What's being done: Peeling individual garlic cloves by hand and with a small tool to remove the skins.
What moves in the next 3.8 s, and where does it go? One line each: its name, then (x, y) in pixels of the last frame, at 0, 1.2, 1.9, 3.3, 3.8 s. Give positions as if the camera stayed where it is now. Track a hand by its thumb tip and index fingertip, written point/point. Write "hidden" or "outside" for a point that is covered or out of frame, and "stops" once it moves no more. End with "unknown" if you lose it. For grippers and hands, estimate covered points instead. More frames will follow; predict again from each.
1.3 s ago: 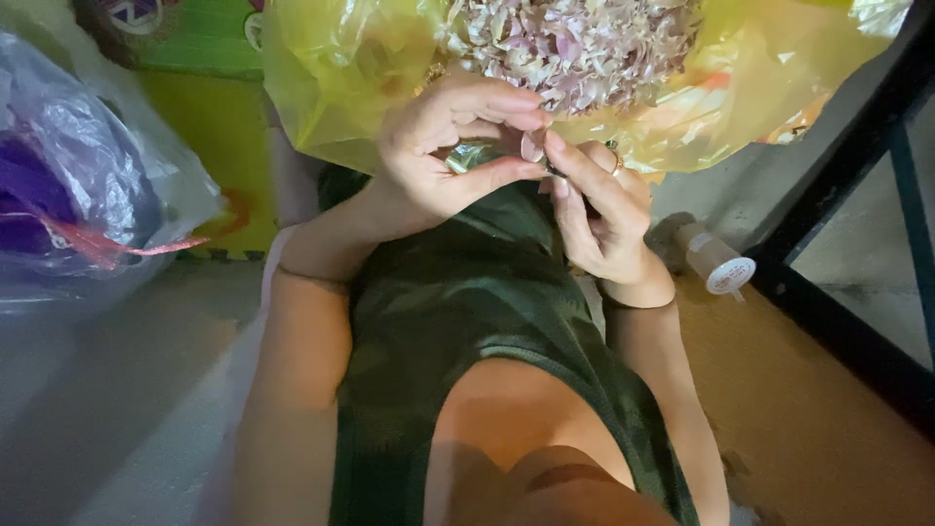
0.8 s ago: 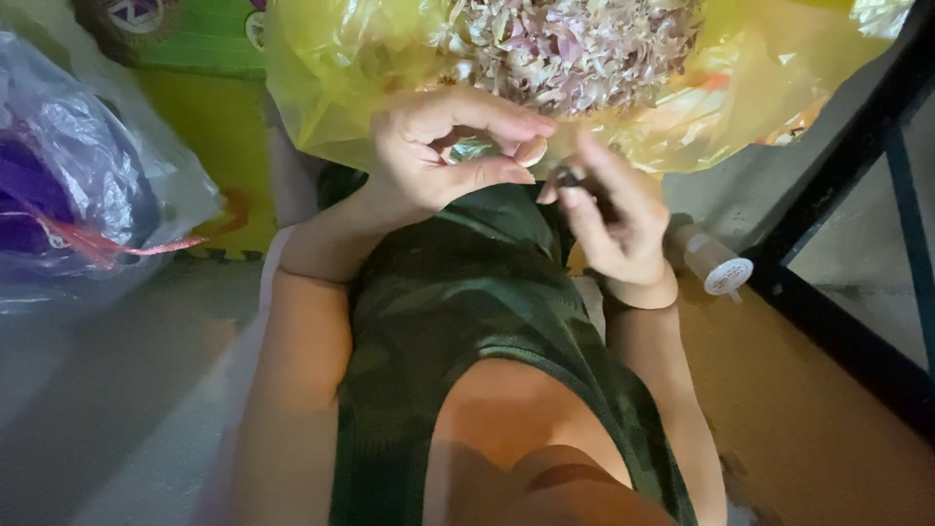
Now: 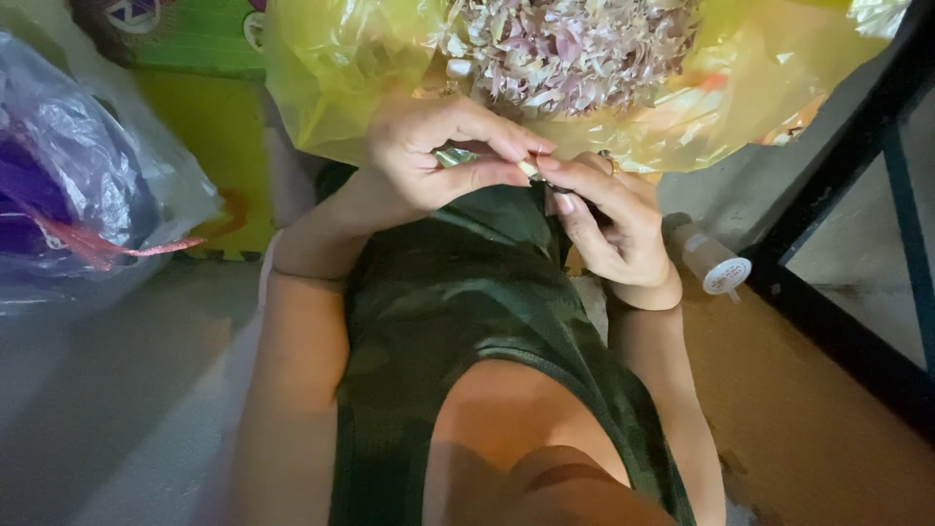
garlic clove: (527, 167) (507, 116) (520, 131) (530, 139) (530, 134)
small black-handled knife: (557, 187) (551, 164) (582, 159) (555, 172) (557, 168)
left hand: (532, 187)/(522, 155) (513, 127)/(504, 94) (514, 138)/(505, 98) (530, 137)/(533, 119) (531, 145)/(535, 118)
right hand: (562, 199)/(545, 166) (559, 177)/(563, 102) (586, 181)/(572, 141) (560, 186)/(546, 148) (571, 182)/(553, 149)

